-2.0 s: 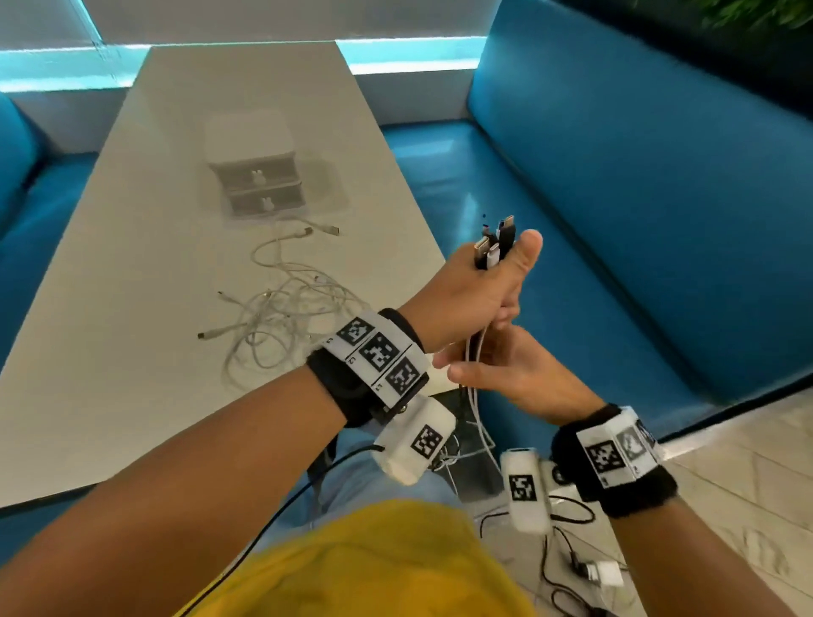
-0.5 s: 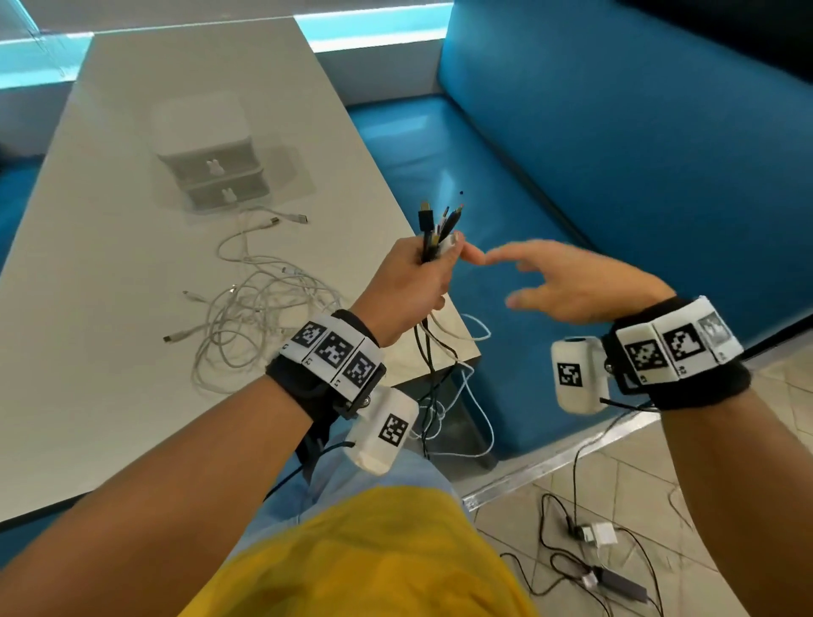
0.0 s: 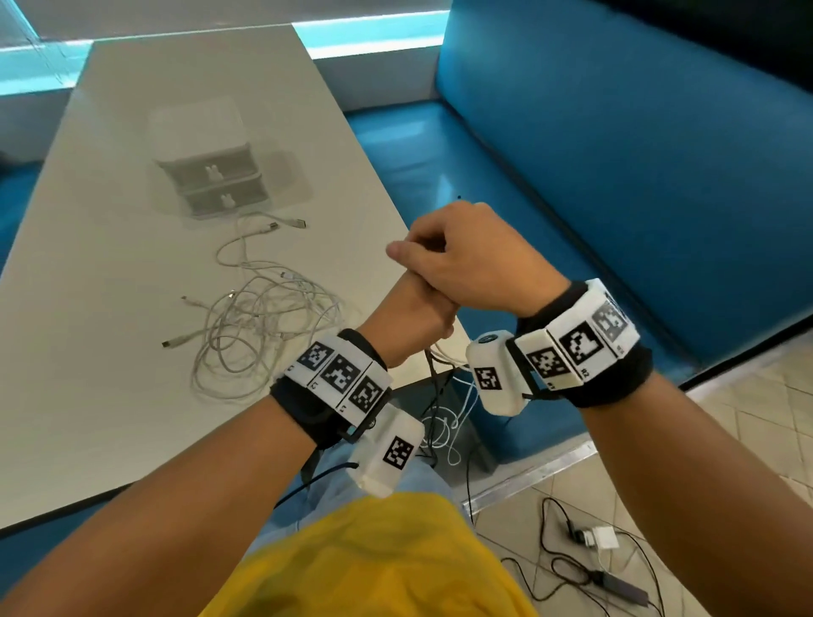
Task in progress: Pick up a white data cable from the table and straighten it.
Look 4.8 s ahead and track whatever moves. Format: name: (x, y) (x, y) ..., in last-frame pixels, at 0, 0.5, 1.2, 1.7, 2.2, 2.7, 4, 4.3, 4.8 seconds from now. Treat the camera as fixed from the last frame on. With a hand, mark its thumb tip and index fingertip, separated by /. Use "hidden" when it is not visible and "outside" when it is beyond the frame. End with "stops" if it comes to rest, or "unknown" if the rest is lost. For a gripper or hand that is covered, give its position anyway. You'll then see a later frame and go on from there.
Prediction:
bundle of black and white cables: (431, 359) (422, 357) (365, 315) (300, 309) (238, 359) (154, 388) (172, 403) (216, 396) (242, 426)
white data cable: (248, 331) (248, 331) (248, 331) (248, 331) (248, 331) (248, 331) (250, 339) (222, 274) (250, 216)
left hand: (460, 292)/(469, 275) (466, 281)/(458, 241) (349, 202)/(353, 251) (285, 178)/(287, 228) (238, 269)/(249, 292) (163, 264)/(150, 314) (190, 296)/(197, 318) (256, 280)/(247, 293) (204, 307)/(198, 303)
right hand: (388, 242)/(409, 269) (392, 178)/(405, 230) (379, 292)/(371, 347) (399, 355)/(402, 374) (118, 244)/(171, 289) (193, 248)/(223, 276) (267, 338)/(268, 336) (240, 239)/(240, 246) (348, 42)/(334, 50)

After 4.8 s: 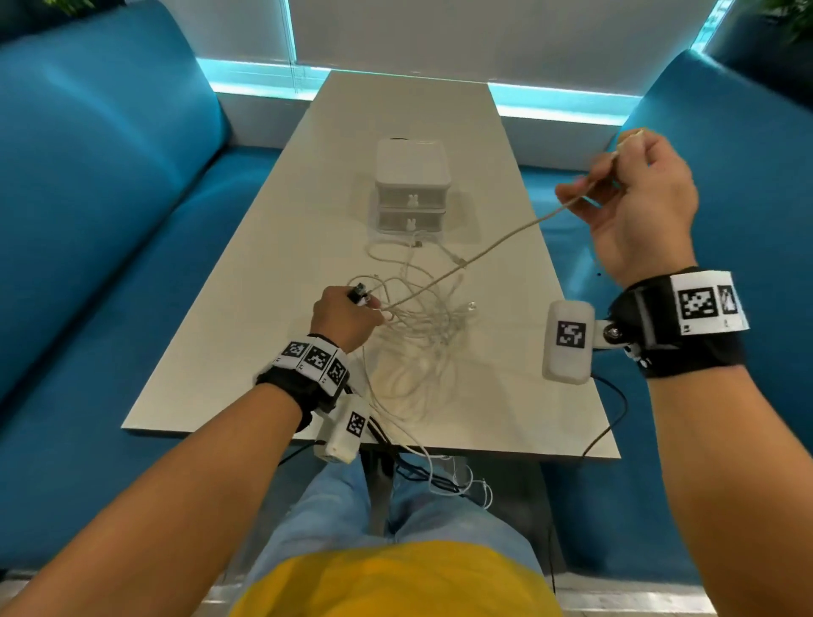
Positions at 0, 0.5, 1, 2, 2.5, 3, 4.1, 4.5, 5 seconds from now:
bundle of black and white cables: (377, 426) (372, 353) (385, 355) (384, 360) (390, 368) (391, 343) (339, 328) (334, 326) (365, 357)
white data cable: (476, 258) (445, 332) (413, 329) (439, 317) (420, 342) (437, 339) (395, 249) (382, 195) (484, 230)
left hand: (383, 312)/(379, 308) (407, 296)/(414, 277) (396, 271)/(413, 278) (410, 278)/(430, 284) (417, 299)/(403, 305) (387, 232)/(395, 286) (326, 224)/(349, 226) (315, 211)/(342, 215) (423, 294)/(430, 274)
right hand: (628, 141)/(617, 147) (442, 273)/(435, 255) (401, 290)/(418, 284) (441, 277)/(437, 277) (428, 295)/(392, 265) (468, 364)/(451, 351) (450, 265)/(445, 283) (442, 267)/(456, 207) (432, 160)/(411, 190)

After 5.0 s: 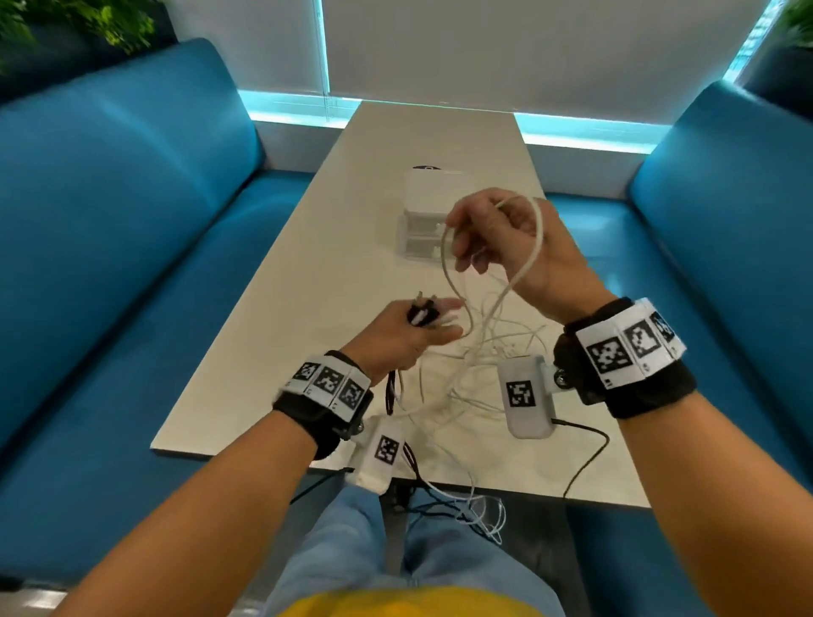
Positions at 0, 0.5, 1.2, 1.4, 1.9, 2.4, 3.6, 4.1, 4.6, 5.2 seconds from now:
bundle of black and white cables: (391, 388) (399, 389) (408, 403) (414, 407) (412, 390) (452, 401) (513, 400) (501, 412) (582, 438) (691, 517)
white data cable: (521, 270) (528, 345) (576, 315) (599, 289) (621, 244) (704, 321) (754, 408) (568, 511) (646, 581) (688, 554)
left hand: (453, 327)/(460, 306) (455, 322)/(463, 317) (468, 357)/(478, 334) (489, 353)/(476, 359) (444, 305)/(454, 317) (488, 320)/(496, 325) (535, 343)/(542, 330) (573, 346)/(563, 335) (649, 351)/(648, 374) (801, 432)/(781, 460)
right hand: (470, 200)/(448, 228) (468, 277)/(455, 289) (520, 219)/(498, 229) (539, 185)/(514, 196) (574, 220)/(581, 185) (522, 325)/(513, 337) (542, 387)/(533, 387) (609, 350)/(610, 365) (680, 423)/(682, 449) (682, 494)/(680, 452)

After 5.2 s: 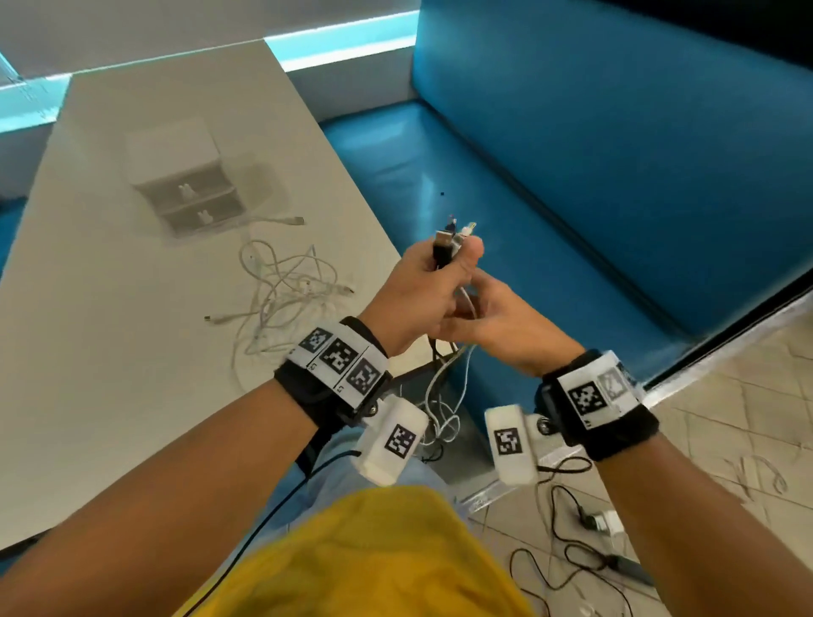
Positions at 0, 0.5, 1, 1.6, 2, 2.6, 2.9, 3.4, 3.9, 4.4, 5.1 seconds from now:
bundle of black and white cables: (438, 346) (470, 345) (454, 364) (399, 363) (368, 363) (300, 381) (256, 399) (164, 395) (170, 380) (152, 387) (153, 383)
white data cable: (445, 375) (489, 356) hidden hidden hidden hidden hidden hidden hidden hidden hidden
white data cable: (280, 280) (280, 280) (280, 280) (280, 280) (280, 280) (280, 280) (280, 280) (282, 266) (253, 258) (143, 265) (199, 346)
left hand: (474, 238)/(472, 268) (506, 255)/(513, 280) (498, 303)/(498, 301) (413, 303)/(420, 305) (406, 270)/(412, 274) (309, 276)/(313, 265) (246, 292)/(257, 282) (160, 312)/(124, 333) (142, 303)/(157, 320) (122, 311)/(119, 310) (115, 298)/(132, 288)
right hand: (428, 332)/(427, 299) (462, 413)/(483, 413) (489, 239)/(468, 244) (384, 243)/(393, 274) (302, 208)/(322, 253) (196, 256)/(210, 291) (125, 276)/(162, 320) (267, 207)/(276, 206) (257, 207)/(267, 207) (97, 157)/(59, 141) (105, 313)/(118, 257)

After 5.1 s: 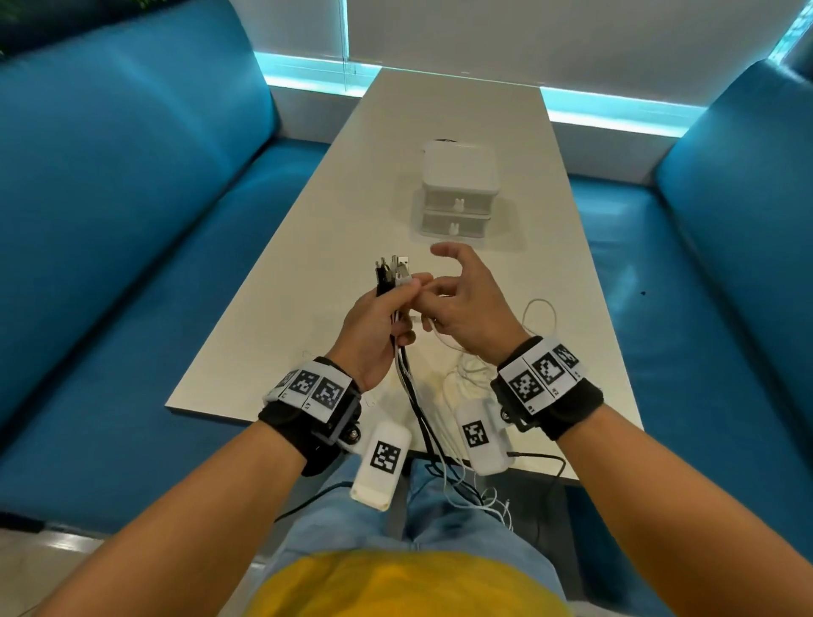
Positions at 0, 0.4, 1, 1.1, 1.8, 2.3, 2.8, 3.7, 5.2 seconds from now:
bundle of black and white cables: (404, 366) (403, 353) (392, 325) (403, 338) (429, 350) (401, 338) (400, 332) (523, 443) (730, 521)
white data cable: (451, 356) (430, 325) (469, 278) (478, 246) (576, 260) (508, 199) (541, 207) (616, 508) hidden
left hand: (416, 285)/(431, 284) (389, 248)/(406, 275) (396, 204)/(397, 227) (418, 238)/(432, 239) (472, 260)/(480, 270) (402, 220)/(413, 235) (414, 206)/(427, 229) (588, 383)/(588, 400) (744, 462)/(781, 458)
right hand: (407, 295)/(429, 252) (421, 330)/(429, 304) (509, 276)/(511, 279) (511, 260)/(506, 265) (517, 224)/(534, 174) (498, 285)/(496, 298) (487, 276)/(481, 230) (632, 389)/(611, 387) (793, 373)/outside

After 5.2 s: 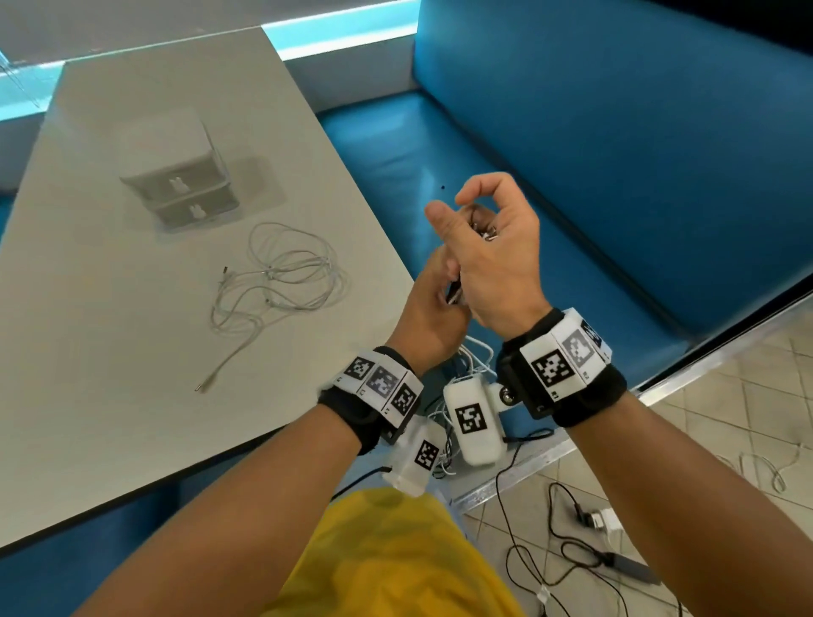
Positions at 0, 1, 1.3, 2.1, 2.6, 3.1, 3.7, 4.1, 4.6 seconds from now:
bundle of black and white cables: (460, 350) (505, 354) (486, 363) (461, 348) (403, 358) (304, 381) (188, 404) (206, 396) (213, 386)
thin white data cable: (277, 277) (277, 277) (277, 277) (277, 277) (277, 277) (277, 277) (268, 286) (262, 290) (245, 310)
left hand: (471, 295)/(481, 279) (529, 338)/(541, 308) (537, 293)/(527, 305) (532, 253)/(530, 291) (448, 292)/(452, 310) (312, 316)/(316, 295) (165, 305)/(194, 323) (197, 298)/(216, 306) (212, 282)/(207, 277)
right hand: (429, 209)/(460, 210) (482, 258)/(502, 258) (505, 254)/(536, 203) (497, 497)/(488, 459) (376, 193)/(373, 233) (193, 255)/(214, 307) (276, 311)/(290, 296) (277, 305)/(282, 310) (226, 279)/(220, 279)

